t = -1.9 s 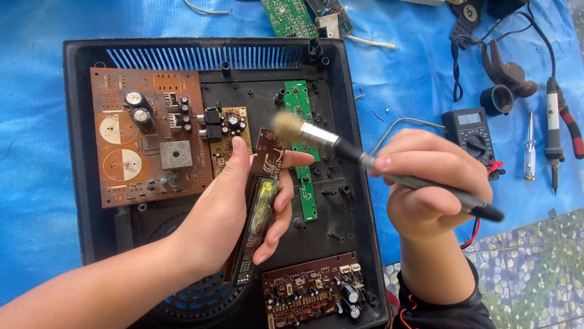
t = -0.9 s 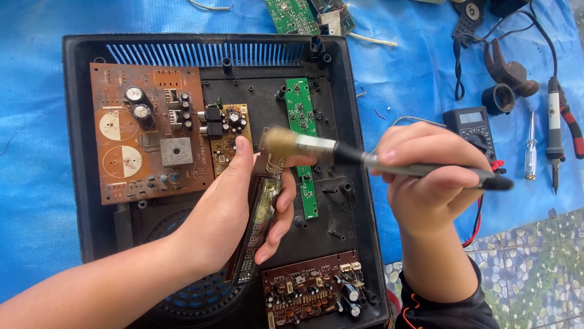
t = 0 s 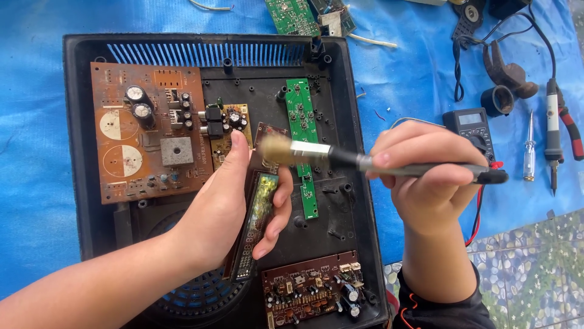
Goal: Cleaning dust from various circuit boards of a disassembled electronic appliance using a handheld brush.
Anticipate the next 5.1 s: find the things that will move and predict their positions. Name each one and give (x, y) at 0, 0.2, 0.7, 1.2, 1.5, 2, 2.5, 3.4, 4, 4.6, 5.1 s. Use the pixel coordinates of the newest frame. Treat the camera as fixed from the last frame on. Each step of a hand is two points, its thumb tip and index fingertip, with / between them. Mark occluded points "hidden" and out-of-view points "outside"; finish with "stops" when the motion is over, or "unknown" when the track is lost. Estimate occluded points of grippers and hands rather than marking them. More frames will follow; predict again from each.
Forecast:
paintbrush with black and grey handle: (372, 163) (384, 150) (376, 159) (372, 167) (372, 162) (377, 163) (382, 161) (375, 180) (351, 214) (364, 188) (354, 206)
narrow brown and green display circuit board: (256, 203) (258, 203) (256, 203) (256, 202) (254, 201) (257, 202) (256, 202) (259, 207) (258, 196) (241, 187) (275, 182)
left hand: (240, 130)/(278, 204) (245, 132)/(318, 154) (238, 130)/(277, 205) (241, 130)/(277, 204) (239, 131)/(310, 153) (241, 130)/(278, 201) (242, 132)/(312, 154) (243, 136)/(306, 172) (247, 135)/(302, 165) (208, 122)/(275, 148) (248, 135)/(279, 148)
right hand: (458, 176)/(383, 165) (472, 169)/(399, 149) (468, 174)/(392, 158) (458, 188)/(383, 169) (447, 187)/(381, 162) (474, 180)/(391, 166) (482, 181)/(397, 161) (465, 181)/(386, 176) (421, 209)/(354, 211) (452, 169)/(379, 185) (435, 197)/(360, 204)

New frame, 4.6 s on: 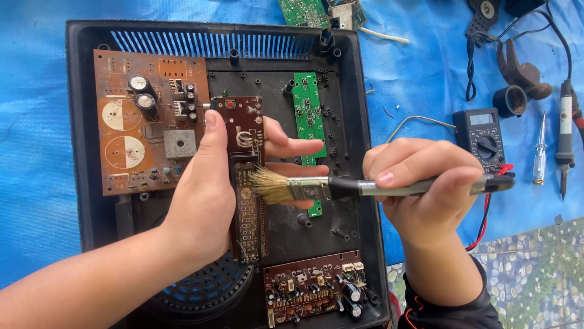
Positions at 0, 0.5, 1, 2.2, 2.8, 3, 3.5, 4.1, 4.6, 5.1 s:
paintbrush with black and grey handle: (374, 187) (363, 206) (374, 218) (377, 193) (403, 191) (386, 184) (383, 189) (381, 196) (387, 200) (396, 190)
narrow brown and green display circuit board: (246, 183) (281, 178) (266, 195) (256, 220) (258, 201) (272, 202) (281, 195) stops
left hand: (214, 114)/(283, 143) (255, 129)/(286, 143) (253, 129)/(287, 156) (243, 126)/(300, 177) (237, 119)/(290, 157) (255, 126)/(282, 160) (244, 125)/(301, 150) (226, 130)/(311, 145) (224, 123)/(305, 140) (232, 128)/(311, 144)
right hand: (469, 171)/(390, 184) (451, 200)/(368, 204) (441, 183)/(381, 214) (485, 199)/(387, 190) (534, 188)/(424, 191) (499, 182)/(397, 181) (483, 193)/(390, 192) (476, 204)/(387, 196) (470, 195)/(389, 199) (492, 179)/(404, 185)

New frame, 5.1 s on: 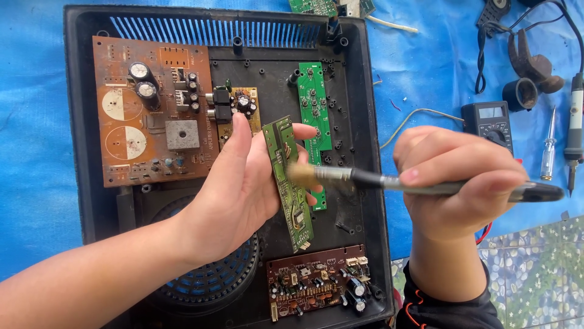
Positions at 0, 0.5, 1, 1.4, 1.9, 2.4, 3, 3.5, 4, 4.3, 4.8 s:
paintbrush with black and grey handle: (406, 184) (391, 204) (403, 178) (396, 186) (402, 175) (379, 224) (384, 241) (382, 234) (398, 176) (390, 144) (406, 146)
left hand: (237, 118)/(318, 136) (241, 120)/(318, 134) (241, 118)/(319, 132) (240, 118)/(314, 132) (242, 119)/(317, 132) (240, 116)/(314, 130) (239, 114)/(310, 131) (238, 112)/(312, 134) (233, 111)/(304, 132) (242, 119)/(316, 133) (244, 117)/(310, 159)
right hand: (510, 174)/(413, 179) (487, 203)/(393, 203) (508, 188)/(412, 176) (496, 180)/(402, 184) (510, 170)/(409, 172) (445, 227)/(370, 225) (430, 249)/(373, 249) (437, 231)/(379, 235) (498, 166)/(407, 172) (487, 176)/(406, 147) (528, 174)/(431, 141)

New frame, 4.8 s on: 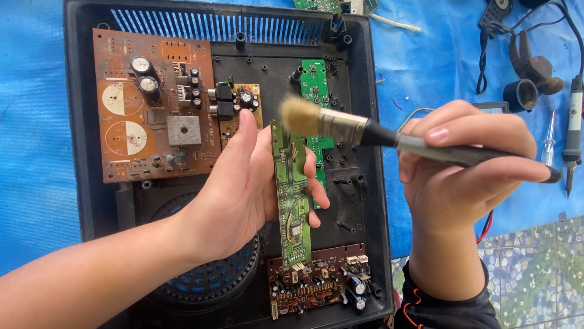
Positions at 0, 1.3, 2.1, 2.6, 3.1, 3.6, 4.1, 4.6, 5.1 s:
paintbrush with black and grey handle: (411, 145) (392, 216) (398, 152) (397, 187) (391, 157) (378, 194) (371, 226) (385, 201) (405, 184)
narrow brown and green display circuit board: (291, 193) (289, 189) (285, 174) (286, 184) (285, 189) (284, 187) (281, 179) (264, 161) (258, 209)
left hand: (247, 114)/(313, 157) (242, 112)/(322, 128) (229, 112)/(307, 117) (235, 108)/(315, 121) (241, 111)/(324, 128) (250, 114)/(317, 129) (283, 132)/(304, 129) (248, 104)/(280, 117) (277, 124)/(307, 150)
right hand: (535, 174)/(435, 140) (464, 193)/(389, 218) (507, 135)/(413, 149) (495, 156)/(401, 184) (504, 177)/(405, 161) (466, 175)/(380, 188) (415, 223)/(366, 229) (495, 210)/(386, 197) (553, 179)/(427, 176)

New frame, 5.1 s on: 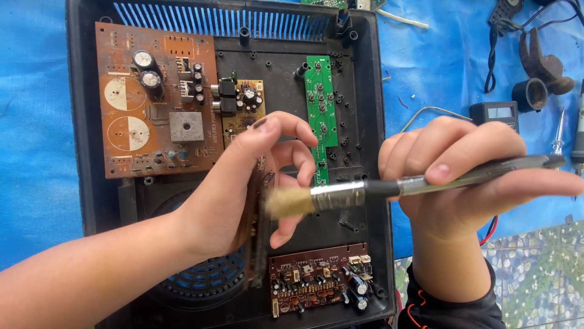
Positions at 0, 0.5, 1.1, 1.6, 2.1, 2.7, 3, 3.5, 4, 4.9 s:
paintbrush with black and grey handle: (411, 186) (392, 181) (404, 229) (394, 197) (388, 207) (403, 175) (408, 198) (395, 193) (413, 154) hidden
narrow brown and green display circuit board: (259, 208) (260, 213) (267, 204) (264, 200) (269, 192) (262, 213) (259, 212) (260, 221) (257, 200) hidden
left hand: (279, 122)/(310, 149) (271, 119)/(330, 148) (252, 119)/(317, 131) (267, 116)/(295, 136) (266, 130)/(277, 146) (263, 117)/(314, 160) (258, 105)/(305, 153) (262, 103)/(290, 172) (229, 67)/(278, 138) unknown
right hand: (567, 183)/(433, 178) (527, 182)/(414, 176) (557, 245)/(421, 238) (525, 210)/(403, 202) (501, 198)/(386, 206) (528, 169)/(411, 173) (543, 186)/(418, 196) (520, 207)/(407, 195) (564, 156)/(440, 152) unknown

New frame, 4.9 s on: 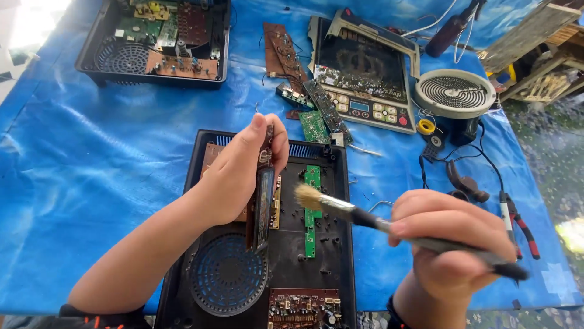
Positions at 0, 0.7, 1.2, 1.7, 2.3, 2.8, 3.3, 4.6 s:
paintbrush with black and grey handle: (392, 228) (324, 228) (341, 203) (354, 195) (321, 206) (345, 187) (341, 208) (323, 190)
narrow brown and green display circuit board: (261, 189) (258, 195) (269, 194) (269, 193) (250, 158) (249, 149) (245, 145) (253, 155)
left hand: (260, 117)/(276, 155) (262, 122)/(291, 172) (272, 128)/(317, 170) (272, 126)/(316, 174) (205, 112)/(240, 137) (209, 106)/(243, 134) (207, 105)/(248, 124) (223, 108)/(242, 127)
right hand: (462, 262)/(397, 229) (341, 251)/(330, 239) (363, 228)/(341, 210) (388, 199)/(361, 201) (339, 213)/(320, 214) (384, 198)/(358, 195) (365, 210)/(340, 214) (364, 206)/(338, 199)

